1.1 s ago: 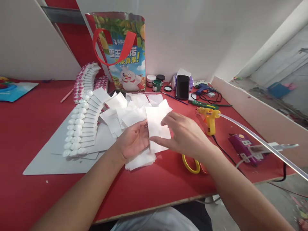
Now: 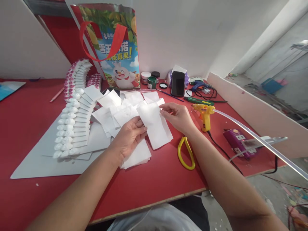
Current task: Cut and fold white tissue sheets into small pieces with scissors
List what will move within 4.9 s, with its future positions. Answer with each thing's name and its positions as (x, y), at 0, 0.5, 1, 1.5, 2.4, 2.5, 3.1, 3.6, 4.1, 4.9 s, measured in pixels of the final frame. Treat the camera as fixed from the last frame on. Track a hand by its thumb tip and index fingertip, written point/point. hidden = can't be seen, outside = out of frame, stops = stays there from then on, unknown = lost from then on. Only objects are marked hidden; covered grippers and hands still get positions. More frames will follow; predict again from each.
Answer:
white tissue sheet: (155, 125) (157, 127) (156, 130) (157, 130) (156, 126) (157, 123) (153, 119) (146, 111) (150, 117) (154, 113)
left hand: (152, 127)/(150, 115) (154, 131)/(153, 116) (154, 129)/(151, 117) (154, 132)/(155, 118) (153, 125)/(155, 115) (152, 123)/(155, 114) (150, 120)/(154, 118) (138, 113)/(137, 108) (140, 114)/(139, 113) (138, 115)/(138, 110)
right hand: (162, 111)/(160, 109) (158, 115)/(158, 106) (158, 116)/(160, 110) (154, 122)/(156, 119) (160, 113)/(163, 114) (167, 107)/(170, 107) (160, 107)/(165, 108) (164, 109)/(164, 107) (163, 109)/(164, 106) (170, 107)/(169, 105)

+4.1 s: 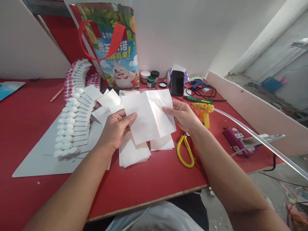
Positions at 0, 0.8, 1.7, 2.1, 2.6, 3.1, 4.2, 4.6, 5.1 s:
white tissue sheet: (150, 116) (154, 112) (155, 122) (151, 119) (149, 114) (153, 117) (151, 130) (149, 133) (146, 125)
left hand: (140, 113)/(138, 112) (138, 114)/(137, 109) (143, 120)/(134, 119) (142, 118)/(139, 115) (138, 114)/(138, 114) (142, 118)/(142, 119) (151, 131)/(151, 127) (155, 136)/(149, 144) (151, 128)/(147, 135)
right hand: (162, 108)/(163, 105) (169, 106)/(168, 103) (174, 106)/(171, 113) (165, 113)/(165, 105) (164, 114)/(161, 109) (171, 114)/(169, 112) (161, 125)/(164, 121) (162, 117)/(165, 115) (181, 142)/(186, 137)

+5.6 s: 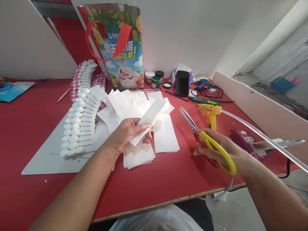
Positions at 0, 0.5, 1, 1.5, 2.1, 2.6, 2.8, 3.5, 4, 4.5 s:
scissors with yellow and red handles: (205, 137) (182, 145) (176, 143) (176, 142) (190, 133) (195, 134) stops
white tissue sheet: (149, 121) (151, 122) (153, 125) (152, 125) (136, 117) (129, 100) (124, 102) hidden hidden hidden
white tissue sheet: (166, 134) (166, 134) (166, 134) (166, 134) (166, 134) (166, 134) (166, 128) (144, 113) (148, 114) (161, 101)
left hand: (153, 125)/(151, 130) (156, 127)/(154, 131) (158, 129)/(157, 134) (158, 129)/(157, 133) (127, 104)/(143, 103) (138, 112)/(147, 109) (136, 111)/(147, 106) (137, 107)/(148, 107) (141, 112)/(148, 109) (158, 105)/(156, 102)
right hand: (196, 146)/(194, 138) (173, 159)/(178, 146) (167, 156)/(172, 145) (167, 156)/(171, 144) (181, 130)/(189, 132) (171, 140)/(177, 136) (171, 140)/(167, 140) (146, 130)/(150, 124) (148, 123)/(153, 116) (155, 111)/(158, 112)

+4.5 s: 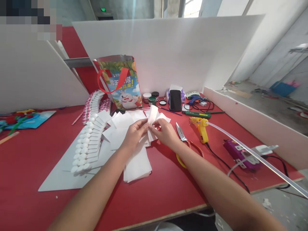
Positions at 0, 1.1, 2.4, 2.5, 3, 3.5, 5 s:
white tissue sheet: (152, 119) (157, 111) (144, 124) (144, 122) (146, 122) (150, 123) (152, 126)
left hand: (151, 123)/(150, 120) (136, 121)/(133, 123) (139, 121)/(138, 119) (141, 123)/(139, 118) (141, 124)/(140, 119) (142, 124)/(144, 121) (146, 129)/(137, 124)
right hand: (150, 127)/(153, 127) (174, 109)/(177, 112) (159, 121)/(154, 115) (159, 120)/(156, 117) (159, 119)/(159, 116) (163, 117)/(162, 115) (160, 124)/(160, 113)

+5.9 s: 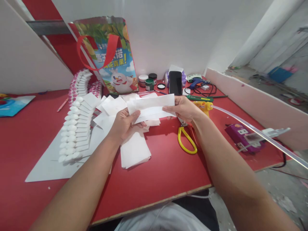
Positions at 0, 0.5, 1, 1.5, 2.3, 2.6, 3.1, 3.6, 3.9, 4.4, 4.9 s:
scissors with yellow and red handles: (186, 130) (186, 130) (186, 130) (186, 130) (186, 130) (186, 130) (180, 123) (173, 121) (168, 119) (164, 120) (162, 120)
white tissue sheet: (152, 108) (156, 113) (157, 115) (156, 119) (153, 123) (143, 108) (140, 104) (135, 104) (133, 102) (144, 110) (144, 110)
left hand: (142, 111)/(142, 110) (138, 119)/(142, 118) (151, 122)/(148, 114) (150, 126)/(150, 125) (156, 129)/(151, 131) (147, 113)/(146, 117) (144, 109)/(143, 111) (140, 108)/(140, 108) (139, 108)/(139, 107) (147, 113)/(147, 115) (147, 114)/(146, 116)
right hand: (162, 111)/(162, 105) (173, 110)/(169, 108) (171, 104)/(168, 107) (165, 114)/(163, 109) (162, 107)/(167, 108) (186, 124)/(188, 127) (182, 129)/(183, 124) unknown

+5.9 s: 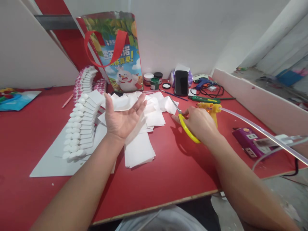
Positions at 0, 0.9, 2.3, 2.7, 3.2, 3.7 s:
scissors with yellow and red handles: (183, 119) (183, 132) stops
white tissue sheet: (155, 119) (155, 118) (155, 111) (149, 108) (152, 106) (151, 106)
left hand: (118, 91)/(137, 92) (153, 124)/(154, 126) (150, 111)/(143, 104) (136, 105)/(127, 100) (142, 110)/(139, 102) (140, 109)/(138, 101)
right hand: (176, 117)/(185, 119) (176, 121)/(185, 118) (164, 101)/(169, 103) (166, 108)/(159, 100) (164, 109)/(161, 102) (166, 106)/(165, 101)

